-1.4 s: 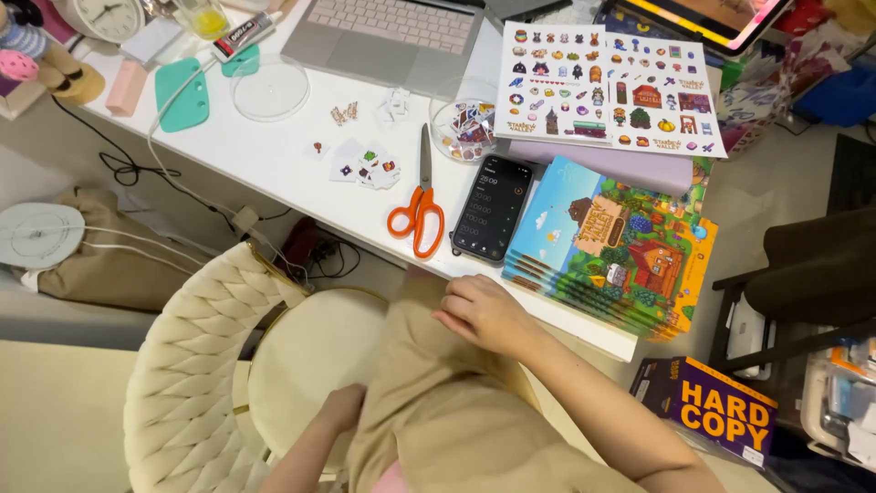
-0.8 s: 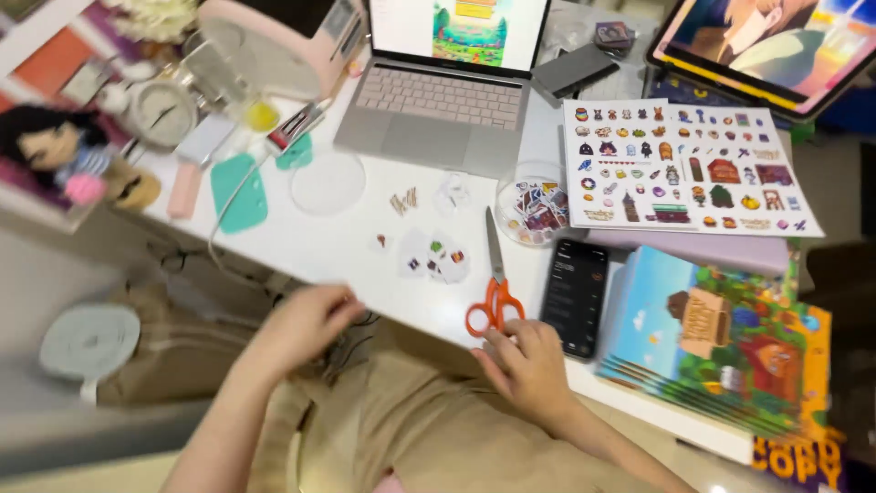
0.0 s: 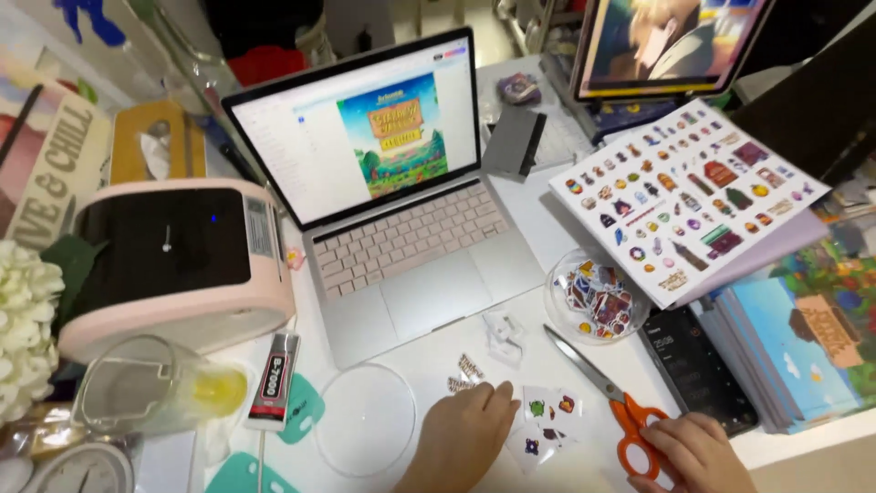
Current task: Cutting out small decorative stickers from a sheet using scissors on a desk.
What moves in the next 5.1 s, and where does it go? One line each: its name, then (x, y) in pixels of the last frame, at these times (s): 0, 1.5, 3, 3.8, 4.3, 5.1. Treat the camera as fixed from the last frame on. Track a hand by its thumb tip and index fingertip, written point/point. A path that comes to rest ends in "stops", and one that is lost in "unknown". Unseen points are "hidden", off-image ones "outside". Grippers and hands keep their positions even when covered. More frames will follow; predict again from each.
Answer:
orange-handled scissors: (620, 403) (648, 422) (539, 446) (536, 451) (540, 451) (536, 441)
small green sticker: (537, 408) hidden (475, 389) (501, 402) stops
left hand: (516, 402)/(503, 395) (630, 396)/(632, 384) (472, 422)/(465, 406) (495, 434)/(487, 417) (499, 440)/(493, 425) (500, 441)/(492, 424)
right hand: (629, 480)/(646, 432) (683, 474)/(660, 432) outside/(537, 481) outside/(530, 480) outside/(530, 477) outside/(542, 474)

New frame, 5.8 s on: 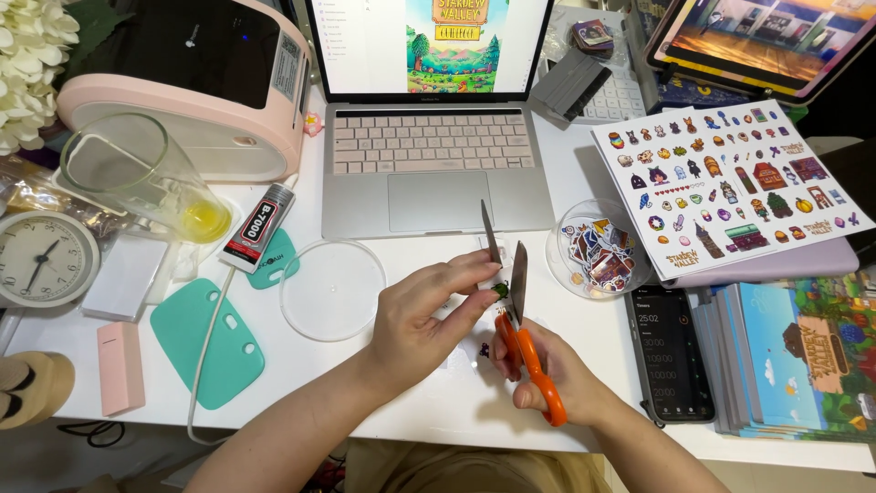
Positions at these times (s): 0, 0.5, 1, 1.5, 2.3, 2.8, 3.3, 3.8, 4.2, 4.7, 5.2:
small green sticker: (500, 290) (503, 287) (512, 282) (504, 280) (502, 274) (491, 272) (488, 271) (480, 271) (479, 270) (481, 268) (502, 291)
left hand: (489, 295)/(492, 273) (491, 297)/(493, 269) (496, 295)/(494, 265) (485, 290)/(483, 265) (490, 290)/(486, 250) (474, 279)/(478, 261) (483, 287)/(485, 258) (465, 274)/(470, 263) (465, 277)/(471, 266) (471, 277)/(471, 260) (488, 297)/(499, 283)
right hand: (523, 398)/(503, 358) (524, 397)/(504, 361) (526, 386)/(505, 357) (514, 381)/(505, 353) (511, 375)/(506, 348) (507, 376)/(506, 351) (506, 375)/(506, 353) (500, 382)/(507, 358) (498, 378)/(506, 356) (495, 375)/(507, 354) (515, 388)/(495, 349)

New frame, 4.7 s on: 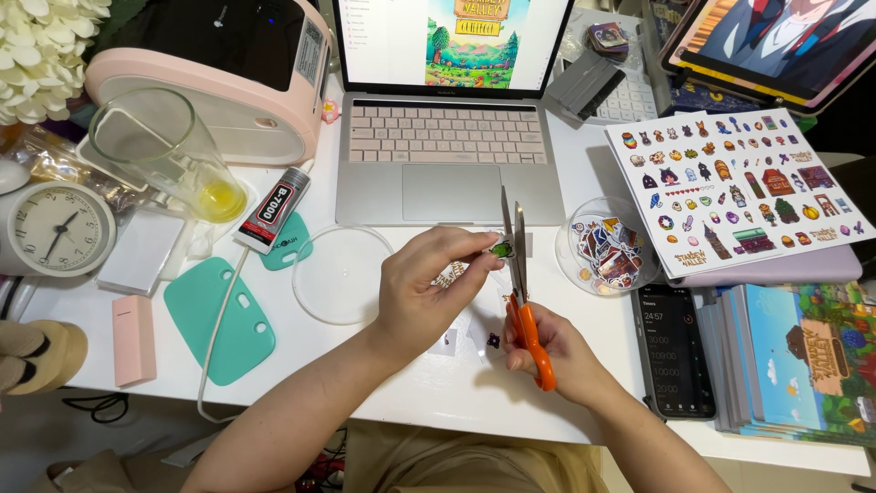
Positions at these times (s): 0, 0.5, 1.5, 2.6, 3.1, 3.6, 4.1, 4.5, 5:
small green sticker: (502, 248) (521, 271) (513, 262) (502, 259) (511, 260) stops
left hand: (491, 257)/(494, 239) (507, 278)/(518, 264) (499, 266)/(498, 239) (491, 257)/(494, 239) (506, 271)/(507, 249) (506, 268)/(510, 245) (504, 268)/(505, 245) stops
right hand: (505, 360)/(516, 341) (528, 368)/(506, 334) (522, 371)/(510, 335) (501, 368)/(505, 337) (510, 371)/(503, 333) (515, 375)/(506, 335) (515, 369)/(505, 334) (509, 364)/(505, 333) (506, 364)/(506, 334)

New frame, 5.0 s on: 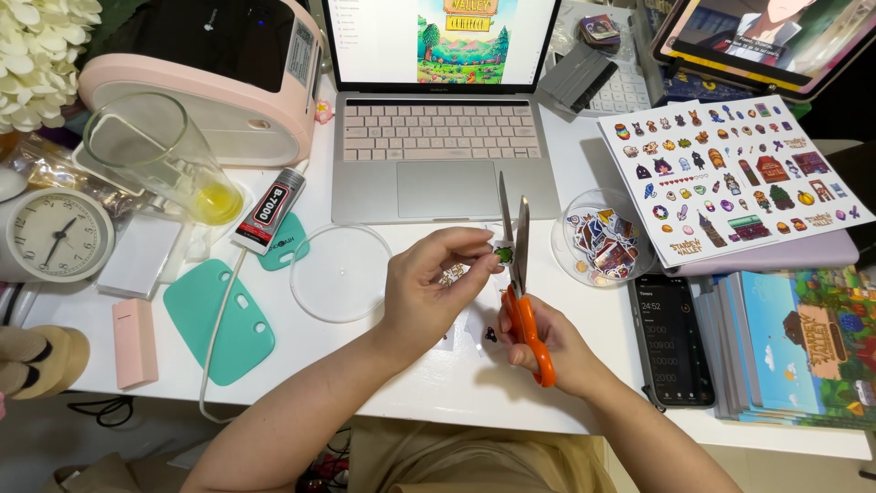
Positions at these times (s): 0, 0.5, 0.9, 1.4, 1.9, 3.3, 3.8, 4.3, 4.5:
small green sticker: (504, 253) (500, 253) (499, 251) (497, 250) (490, 249) (484, 251) (488, 247) stops
left hand: (495, 262)/(492, 238) (494, 260)/(497, 245) (494, 262)/(494, 239) (491, 259)/(493, 238) (480, 250)/(485, 234) (476, 249)/(476, 236) (479, 250)/(477, 234) (482, 256)/(478, 228) (481, 254)/(476, 227)

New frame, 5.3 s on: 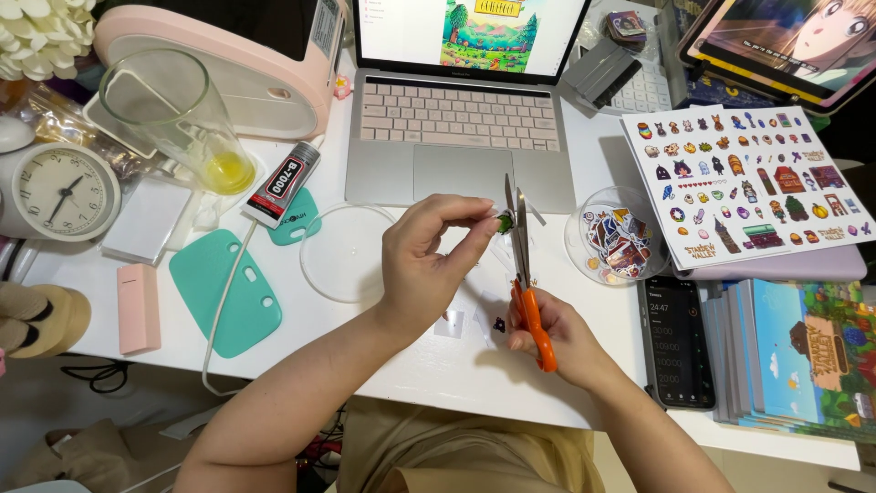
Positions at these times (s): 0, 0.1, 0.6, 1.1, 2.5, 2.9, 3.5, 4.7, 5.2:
orange-handled scissors: (524, 278) (523, 278) (528, 280) (534, 283) (529, 284) (533, 285) (532, 285) (536, 283) (549, 269)
small green sticker: (505, 220) (504, 221) (513, 234) (524, 246) (520, 244) (526, 253) (521, 251) (528, 247) (529, 252)
left hand: (492, 224)/(486, 207) (493, 224)/(487, 207) (500, 234)/(503, 222) (512, 247)/(516, 235) (510, 243)/(514, 233) (516, 247)/(519, 238) (514, 245)/(517, 239) (515, 246)/(519, 236) (519, 252)/(522, 238)
right hand: (497, 341)/(509, 323) (497, 342)/(510, 323) (509, 348)/(512, 323) (528, 358)/(510, 319) (514, 356)/(513, 321) (525, 363)/(511, 318) (525, 366)/(510, 317) (551, 354)/(512, 325) (552, 333)/(520, 309)

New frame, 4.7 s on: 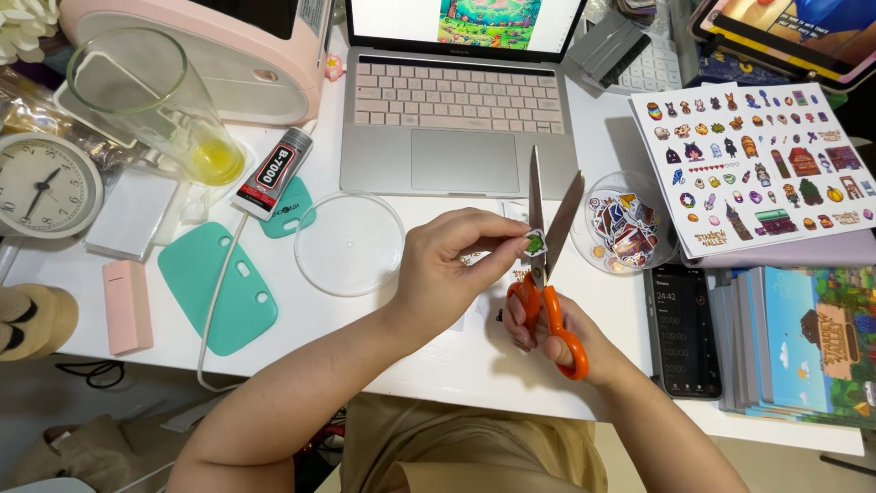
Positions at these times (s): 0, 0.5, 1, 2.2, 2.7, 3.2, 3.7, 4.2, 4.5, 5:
orange-handled scissors: (541, 278) (555, 263) (582, 251) (687, 240) (692, 240) (579, 219) (539, 235) (691, 18) outside outside
small green sticker: (534, 242) (535, 248) (550, 237) hidden hidden hidden hidden (560, 225) hidden hidden
tablet in a pink and yellow case: (793, 22) (793, 22) (793, 22) (793, 22) (793, 22) (793, 22) outside outside outside outside
left hand: (520, 243)/(524, 231) (524, 249)/(528, 233) (546, 235)/(554, 224) (521, 286)/(525, 276) (543, 237)/(549, 224) (592, 207)/(595, 228) (570, 221)/(573, 231) (741, 12)/(715, 25) outside outside
right hand: (558, 353)/(515, 320) (559, 332)/(524, 304) (536, 304)/(550, 292) (616, 272)/(621, 275) (623, 269)/(630, 271) (592, 332)/(607, 277) outside outside outside (865, 74)/outside

